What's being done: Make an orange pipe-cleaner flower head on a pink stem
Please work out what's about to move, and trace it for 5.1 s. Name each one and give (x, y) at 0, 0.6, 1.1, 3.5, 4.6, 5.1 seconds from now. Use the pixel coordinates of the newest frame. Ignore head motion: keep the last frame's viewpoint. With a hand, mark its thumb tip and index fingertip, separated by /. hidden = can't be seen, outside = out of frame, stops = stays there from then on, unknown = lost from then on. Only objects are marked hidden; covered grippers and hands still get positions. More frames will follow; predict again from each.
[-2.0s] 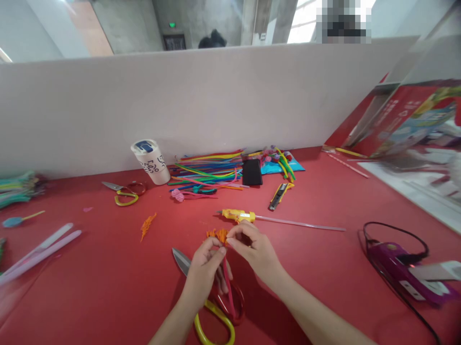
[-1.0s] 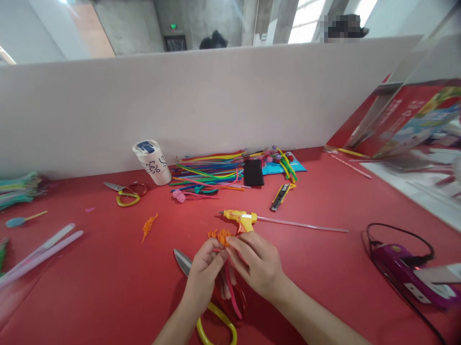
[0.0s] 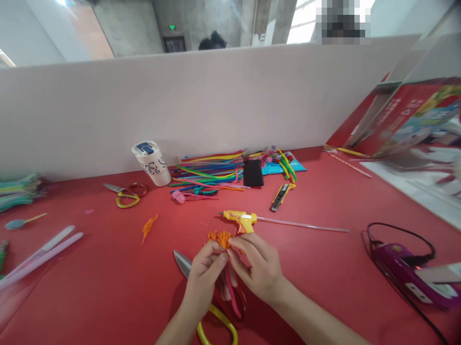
orange pipe-cleaner flower on pink stem: (223, 245) (222, 259) (219, 257) (227, 253) (225, 250) (204, 234)
yellow hot glue gun: (241, 218) (241, 218) (241, 219) (256, 258) hidden (248, 253)
left hand: (225, 252)/(225, 258) (220, 260)/(228, 258) (218, 259)/(225, 255) (228, 265)/(232, 272) (225, 258)/(227, 264) (207, 242)/(204, 246)
right hand: (234, 252)/(229, 243) (238, 266)/(232, 268) (249, 231)/(250, 236) (234, 250)/(238, 248) unknown

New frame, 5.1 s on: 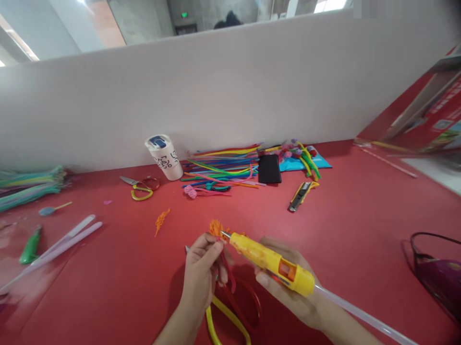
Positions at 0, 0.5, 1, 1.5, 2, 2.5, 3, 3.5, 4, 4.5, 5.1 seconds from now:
orange pipe-cleaner flower on pink stem: (217, 233) (216, 233) (216, 232) (216, 232) (216, 232) (209, 226) (214, 227) (216, 229) (229, 237) (236, 243) (235, 244)
yellow hot glue gun: (269, 262) (267, 263) (264, 263) (263, 264) (262, 264) (267, 233) (252, 222) stops
left hand: (220, 241)/(216, 245) (221, 241)/(216, 246) (221, 241)/(216, 246) (220, 241)/(216, 245) (220, 241)/(215, 245) (215, 232)/(211, 237) (219, 234)/(216, 239) (222, 235)/(218, 240) (232, 242)/(227, 249) (240, 250)/(234, 256) (238, 249)/(234, 258)
right hand: (257, 270)/(262, 277) (254, 269)/(261, 284) (252, 268)/(265, 284) (251, 269)/(266, 283) (251, 270)/(264, 283) (256, 239)/(258, 255) (255, 229)/(258, 222) (231, 243)/(233, 242) (250, 239)/(248, 240) (247, 244)/(245, 248) (244, 249)/(237, 242)

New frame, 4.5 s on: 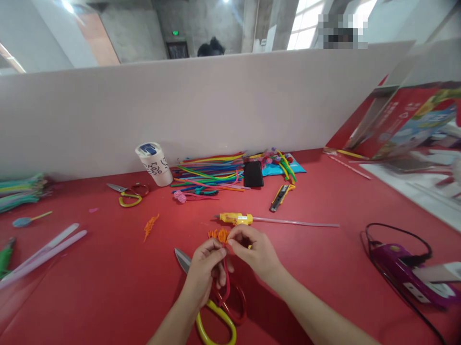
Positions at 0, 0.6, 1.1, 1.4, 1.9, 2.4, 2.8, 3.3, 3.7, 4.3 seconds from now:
orange pipe-cleaner flower on pink stem: (223, 241) (221, 241) (221, 241) (221, 240) (220, 241) (221, 241) (218, 243) (223, 255) (221, 243) (216, 260)
left hand: (226, 247)/(221, 253) (224, 246)/(221, 255) (224, 246)/(220, 253) (223, 246)/(220, 252) (224, 248)/(220, 254) (225, 249)/(223, 256) (223, 251)/(223, 256) (225, 262)/(229, 268) (224, 251)/(225, 258) (211, 258)/(219, 253)
right hand: (232, 240)/(231, 244) (229, 245)/(223, 239) (228, 245)/(224, 237) (230, 245)/(226, 239) (230, 244)/(226, 240) (232, 247)/(226, 243) (236, 253)/(231, 253) (236, 260)/(233, 268) (242, 226)/(246, 236) (240, 219)/(243, 222)

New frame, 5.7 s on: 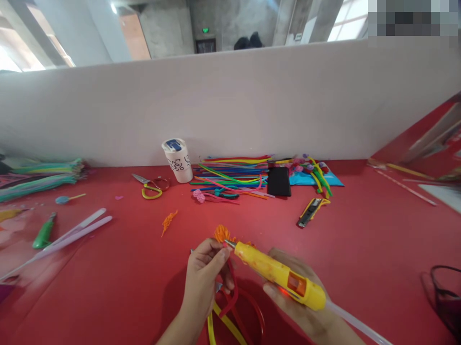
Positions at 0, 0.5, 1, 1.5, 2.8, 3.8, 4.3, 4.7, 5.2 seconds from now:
orange pipe-cleaner flower on pink stem: (222, 238) (221, 237) (221, 238) (221, 238) (231, 239) (233, 242) stops
yellow hot glue gun: (277, 273) (275, 271) (274, 272) (273, 272) (262, 228) (263, 230) (260, 228) (259, 229) (262, 221)
left hand: (228, 246)/(221, 253) (229, 245)/(221, 254) (229, 245)/(221, 255) (228, 245)/(221, 253) (237, 246)/(232, 254) (238, 248)/(233, 255) (237, 247)/(232, 255) (236, 247)/(232, 255) (239, 249)/(234, 258)
right hand: (264, 277)/(267, 289) (262, 276)/(263, 286) (259, 276)/(263, 291) (259, 275)/(267, 291) (267, 248)/(266, 248) (271, 247)/(266, 247) (268, 240)/(263, 243) (280, 247)/(268, 238) (251, 240)/(251, 230)

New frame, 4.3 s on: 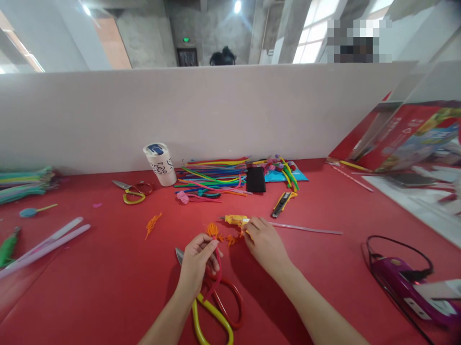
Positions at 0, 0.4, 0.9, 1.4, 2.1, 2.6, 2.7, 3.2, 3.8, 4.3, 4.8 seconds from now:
orange pipe-cleaner flower on pink stem: (213, 235) (213, 234) (215, 236) (218, 239) (225, 243) (226, 246) (226, 245) (224, 244) stops
left hand: (217, 239)/(214, 247) (217, 239)/(214, 247) (220, 240)/(216, 249) (224, 244)/(219, 251) (231, 251)/(226, 256) (232, 254)/(228, 260) (233, 254)/(228, 260) (230, 249)/(225, 255) stops
right hand: (247, 231)/(243, 235) (257, 237)/(247, 230) (232, 233)/(232, 225) (237, 233)/(231, 229) (239, 243)/(236, 244) (239, 244)/(238, 245) (239, 244)/(237, 246) (234, 245)/(229, 241) (233, 243)/(229, 239) (234, 243)/(228, 241) (235, 245)/(231, 243)

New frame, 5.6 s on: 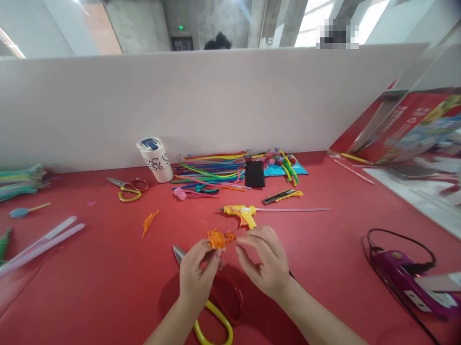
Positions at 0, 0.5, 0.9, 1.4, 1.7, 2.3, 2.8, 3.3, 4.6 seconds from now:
orange pipe-cleaner flower on pink stem: (217, 241) (221, 260) (219, 262) (220, 261) (221, 261) (222, 260) (222, 260) (222, 245) (212, 232)
left hand: (221, 250)/(221, 254) (217, 261)/(228, 256) (216, 260)/(227, 252) (218, 261)/(226, 253) (218, 262)/(226, 255) (217, 260)/(227, 255) (216, 261)/(228, 257) (227, 253)/(223, 262) (218, 240)/(215, 245)
right hand: (242, 247)/(236, 244) (235, 265)/(232, 269) (235, 274)/(229, 274) (233, 269)/(233, 277) (234, 268)/(234, 278) (233, 265)/(232, 276) (235, 265)/(231, 275) (238, 254)/(232, 252) (248, 217)/(246, 213)

